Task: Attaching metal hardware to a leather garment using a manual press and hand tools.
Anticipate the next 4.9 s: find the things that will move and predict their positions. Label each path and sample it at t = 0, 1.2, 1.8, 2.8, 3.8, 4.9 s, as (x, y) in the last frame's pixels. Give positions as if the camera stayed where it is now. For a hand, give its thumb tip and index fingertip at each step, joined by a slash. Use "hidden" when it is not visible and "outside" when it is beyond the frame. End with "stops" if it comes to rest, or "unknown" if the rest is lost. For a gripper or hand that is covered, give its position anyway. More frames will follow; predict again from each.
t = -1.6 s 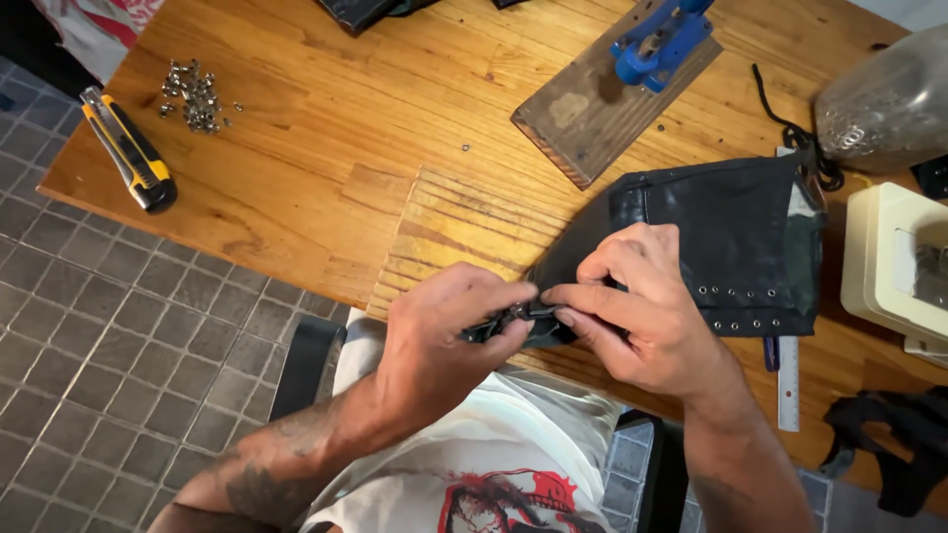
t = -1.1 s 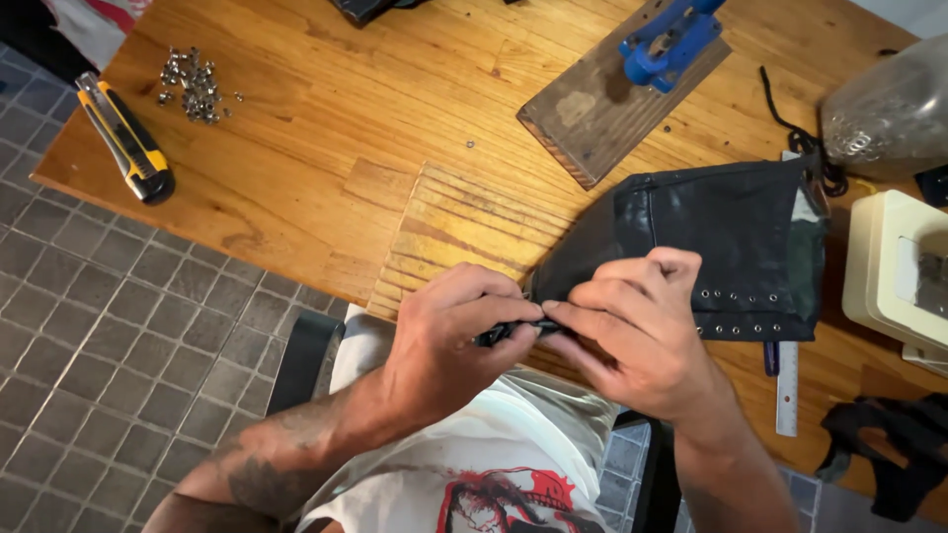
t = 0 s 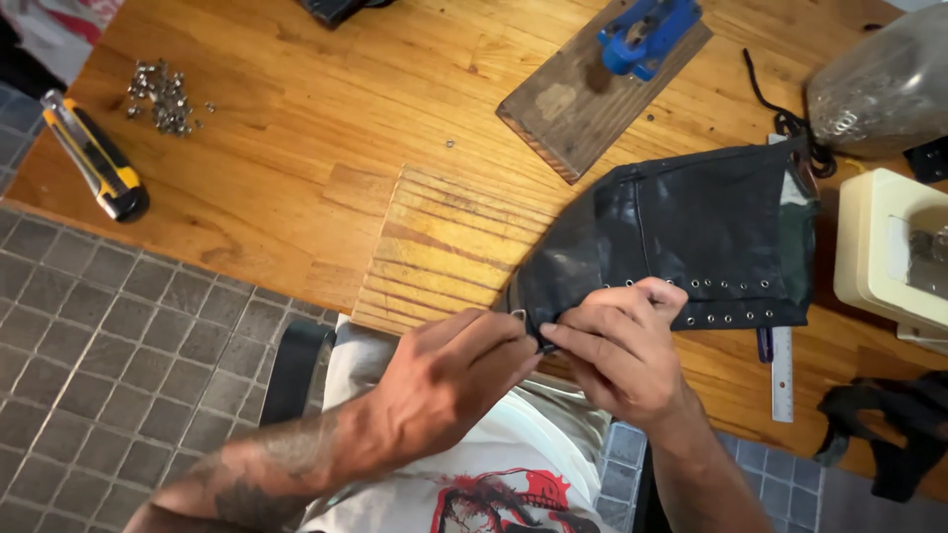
black leather sleeve with rows of eyelets: (667, 240) (667, 241) (676, 241) (652, 249) stops
left hand: (528, 352)/(530, 351) (521, 367)/(520, 366) (537, 315)/(499, 274) (508, 389)/(530, 366) (510, 382)/(523, 370) (510, 371)/(528, 364)
right hand: (559, 338)/(545, 327) (549, 351)/(541, 336) (536, 310)/(543, 303) (554, 359)/(545, 339) (550, 356)/(538, 341) (549, 368)/(543, 361)

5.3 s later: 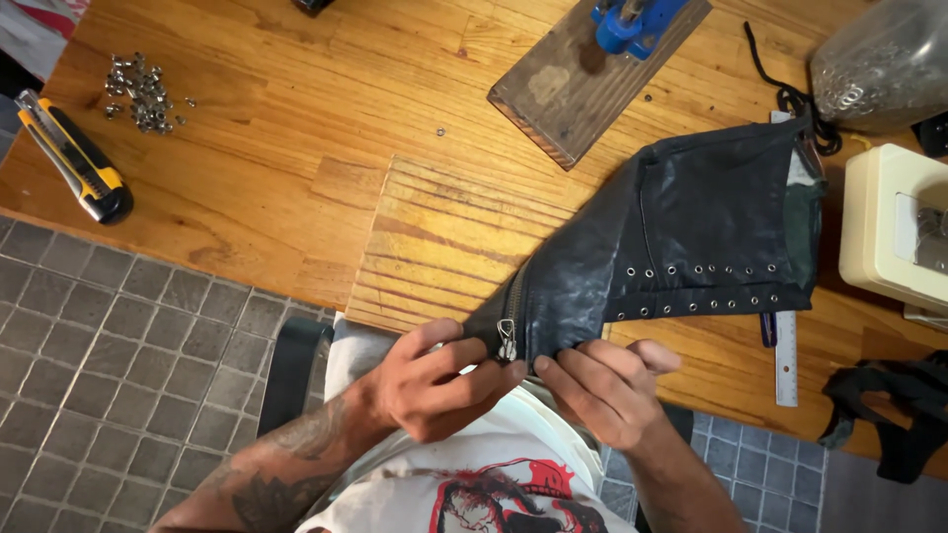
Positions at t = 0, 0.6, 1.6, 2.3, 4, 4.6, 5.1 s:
black leather sleeve with rows of eyelets: (646, 241) (646, 242) (623, 232) (606, 212) outside outside outside
glossy black leather sleeve with lace: (311, 6) (311, 6) (311, 6) (311, 6) outside (653, 268) (610, 239)
left hand: (505, 377)/(517, 367) (500, 387)/(514, 380) (439, 258)/(419, 205) (437, 245)/(428, 162) outside (523, 101)/(556, 12) (458, 91)/(455, 69)
right hand: (551, 378)/(541, 361) (548, 394)/(538, 364) (566, 327)/(586, 271) (794, 240)/(768, 199) outside (810, 272)/(828, 233) (825, 293)/(815, 262)

